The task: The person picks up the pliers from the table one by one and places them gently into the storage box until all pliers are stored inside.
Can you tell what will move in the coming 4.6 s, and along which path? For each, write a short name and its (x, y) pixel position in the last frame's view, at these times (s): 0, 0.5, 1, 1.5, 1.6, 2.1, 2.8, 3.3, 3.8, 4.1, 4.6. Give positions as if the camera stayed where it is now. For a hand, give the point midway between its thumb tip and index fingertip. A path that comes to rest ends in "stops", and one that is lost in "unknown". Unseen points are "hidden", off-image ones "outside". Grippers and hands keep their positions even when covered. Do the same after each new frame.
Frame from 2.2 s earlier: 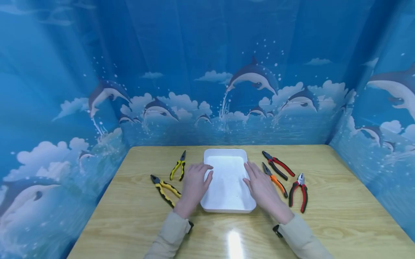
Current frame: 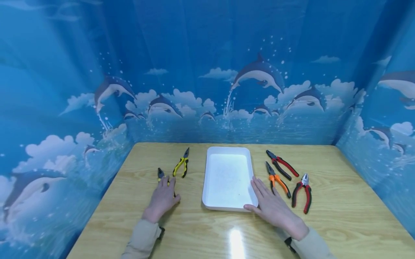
large yellow and black combination pliers: (163, 183) (163, 184) (162, 184) (162, 183) (163, 182) (163, 180) (163, 181) (162, 181) (163, 178) (165, 177) (169, 175)
left hand: (174, 187) (169, 188) (162, 187) (162, 192) (162, 191) (164, 187) (162, 186) (162, 186) (163, 185) (165, 183) (169, 181)

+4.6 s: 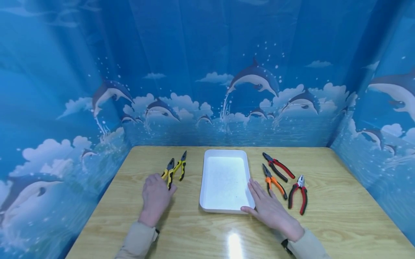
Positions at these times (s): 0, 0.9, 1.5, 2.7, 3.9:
large yellow and black combination pliers: (167, 178) (187, 175) (205, 174) (221, 186) (221, 186)
left hand: (166, 184) (185, 180) (203, 180) (220, 191) (220, 191)

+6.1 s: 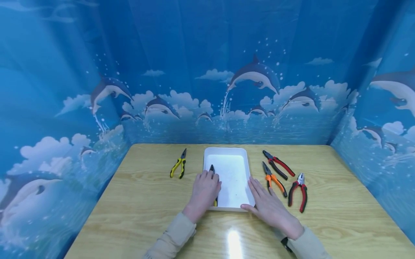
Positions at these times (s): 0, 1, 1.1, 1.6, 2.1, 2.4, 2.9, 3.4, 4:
left hand: (219, 182) (190, 162) (188, 161) (179, 163) (181, 168) stops

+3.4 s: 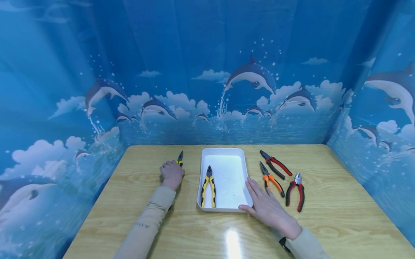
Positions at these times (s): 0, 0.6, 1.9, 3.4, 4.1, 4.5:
yellow and black needle-nose pliers: (178, 165) (178, 165) (179, 170) (180, 177) (180, 177) (180, 173)
left hand: (177, 170) (177, 171) (179, 177) (180, 184) (180, 183) (179, 179)

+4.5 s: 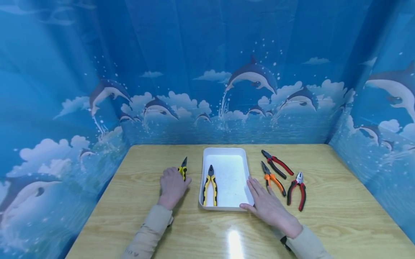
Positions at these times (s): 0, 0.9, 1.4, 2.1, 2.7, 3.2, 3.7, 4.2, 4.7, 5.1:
yellow and black needle-nose pliers: (182, 172) (185, 170) (191, 171) (206, 173) (215, 178) (219, 182) (219, 182) (220, 183) stops
left hand: (181, 178) (184, 174) (189, 176) (204, 178) (212, 183) (216, 186) (219, 188) stops

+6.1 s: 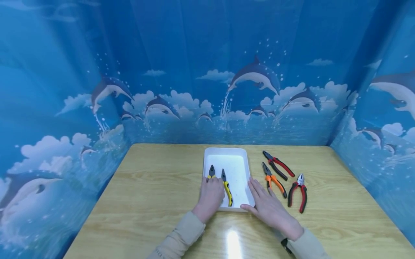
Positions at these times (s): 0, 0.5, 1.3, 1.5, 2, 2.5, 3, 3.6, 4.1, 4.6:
left hand: (220, 190) (219, 188) (211, 179) (210, 180) (205, 178) stops

